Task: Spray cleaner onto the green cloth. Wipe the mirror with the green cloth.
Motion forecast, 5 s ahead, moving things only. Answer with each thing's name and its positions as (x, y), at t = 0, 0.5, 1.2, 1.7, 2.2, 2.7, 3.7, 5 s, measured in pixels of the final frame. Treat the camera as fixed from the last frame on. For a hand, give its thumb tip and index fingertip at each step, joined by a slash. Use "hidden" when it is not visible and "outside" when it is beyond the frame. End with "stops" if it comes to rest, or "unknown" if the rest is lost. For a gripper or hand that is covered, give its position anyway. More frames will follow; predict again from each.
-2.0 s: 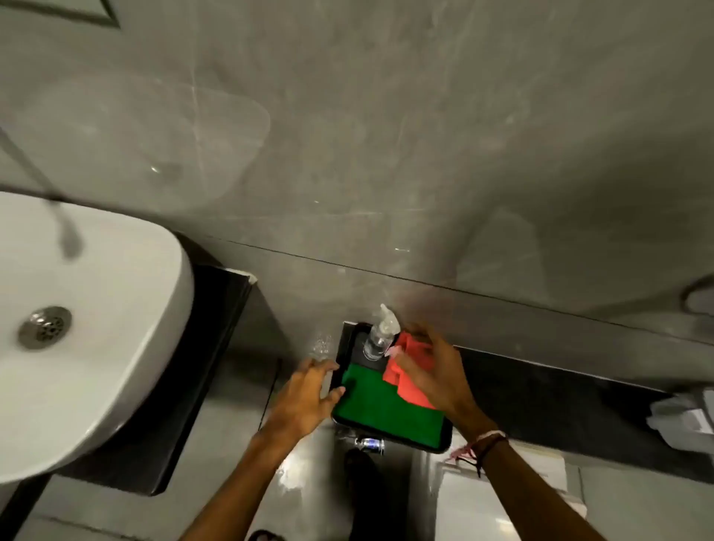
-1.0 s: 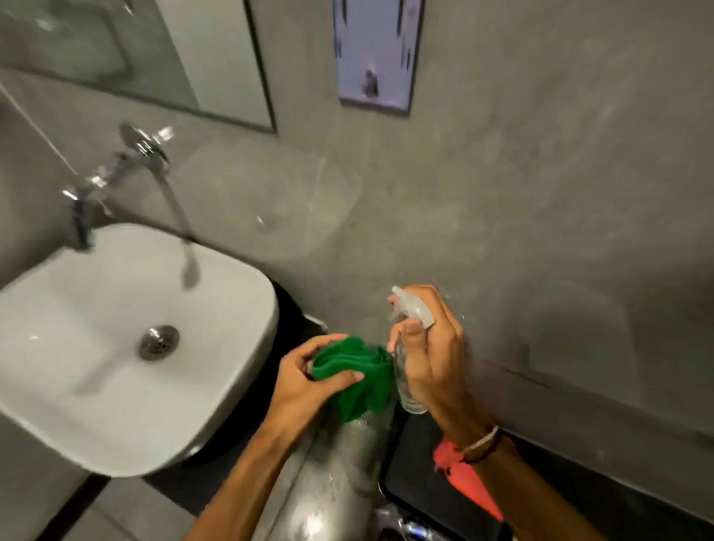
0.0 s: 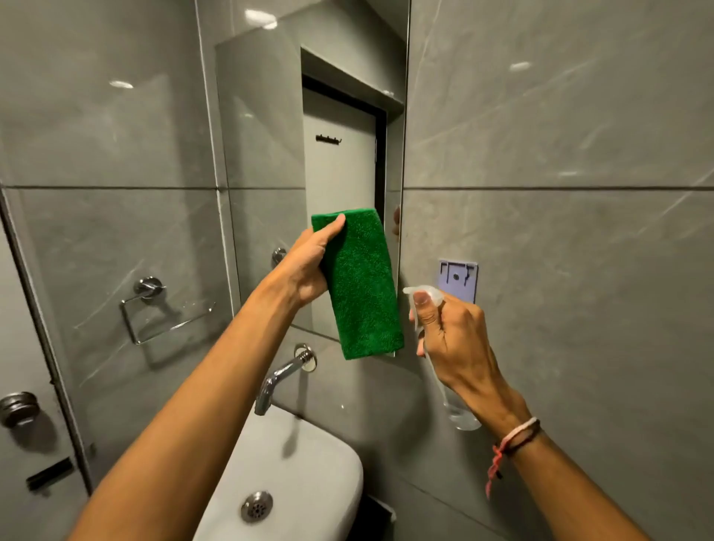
green cloth: (359, 284) (440, 395) (449, 465) (419, 363) (337, 229) (388, 19) (240, 210) (335, 119)
clear spray bottle: (446, 363) outside outside hidden hidden hidden hidden hidden
left hand: (348, 219)/(361, 225) (429, 330)/(443, 333) (439, 410)/(448, 407) (405, 304)/(416, 304) (294, 224)/(295, 196) (417, 48)/outside (244, 205)/(230, 199) (361, 134)/(350, 100)
right hand: (426, 285)/(406, 302) (501, 479)/(487, 481) outside (415, 321)/(407, 310) (362, 141)/(375, 121) (431, 79)/(446, 20) (405, 67)/(413, 8) (442, 46)/outside

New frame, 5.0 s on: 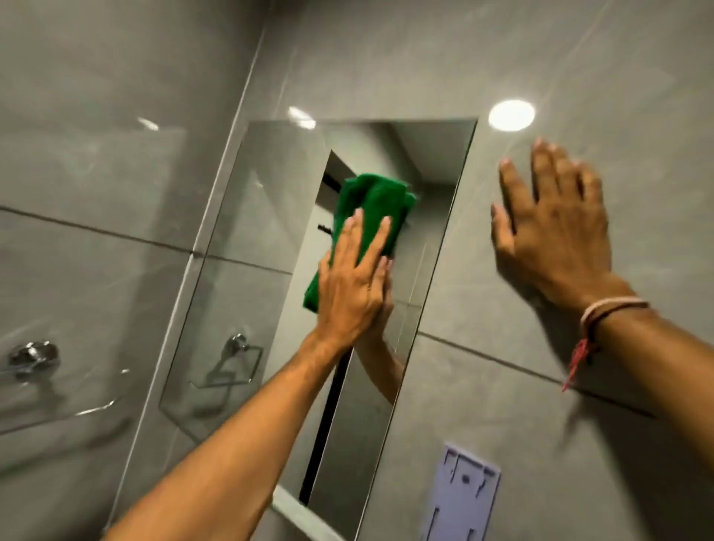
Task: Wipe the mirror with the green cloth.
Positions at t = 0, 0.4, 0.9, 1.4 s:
green cloth: (359, 234) (241, 453) (359, 352) (274, 227)
left hand: (381, 255)/(378, 217) (261, 449)/(239, 429) (398, 360)/(389, 319) (304, 221)/(281, 198)
right hand: (498, 200)/(514, 152) (492, 210)/(515, 184) (492, 214)/(513, 166) (495, 204)/(516, 157)

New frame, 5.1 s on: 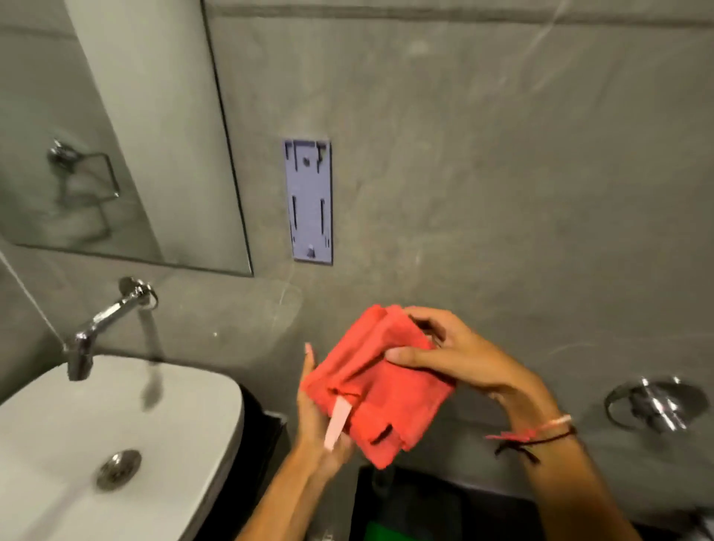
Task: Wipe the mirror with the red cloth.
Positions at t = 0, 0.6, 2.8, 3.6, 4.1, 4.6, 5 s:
red cloth: (379, 383) outside (43, 195) outside outside outside outside
left hand: (331, 340)/(387, 335) outside (39, 182)/(4, 191) outside unknown
right hand: (385, 360)/(380, 336) outside outside outside unknown

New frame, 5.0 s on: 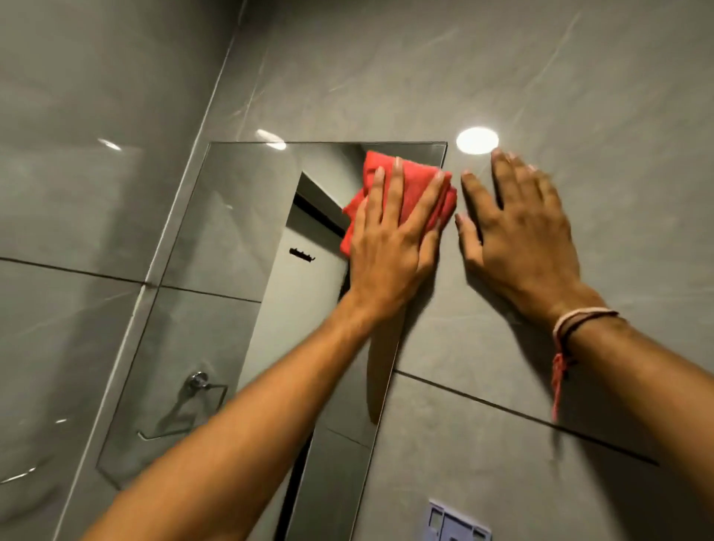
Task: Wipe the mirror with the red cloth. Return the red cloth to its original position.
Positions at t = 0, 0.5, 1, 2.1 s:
red cloth: (399, 201) (193, 355) (347, 429) hidden
left hand: (435, 225)/(433, 177) (208, 359)/(184, 337) (378, 449)/(357, 395) unknown
right hand: (462, 211)/(475, 164) (459, 215)/(475, 169) (436, 268)/(439, 280) unknown

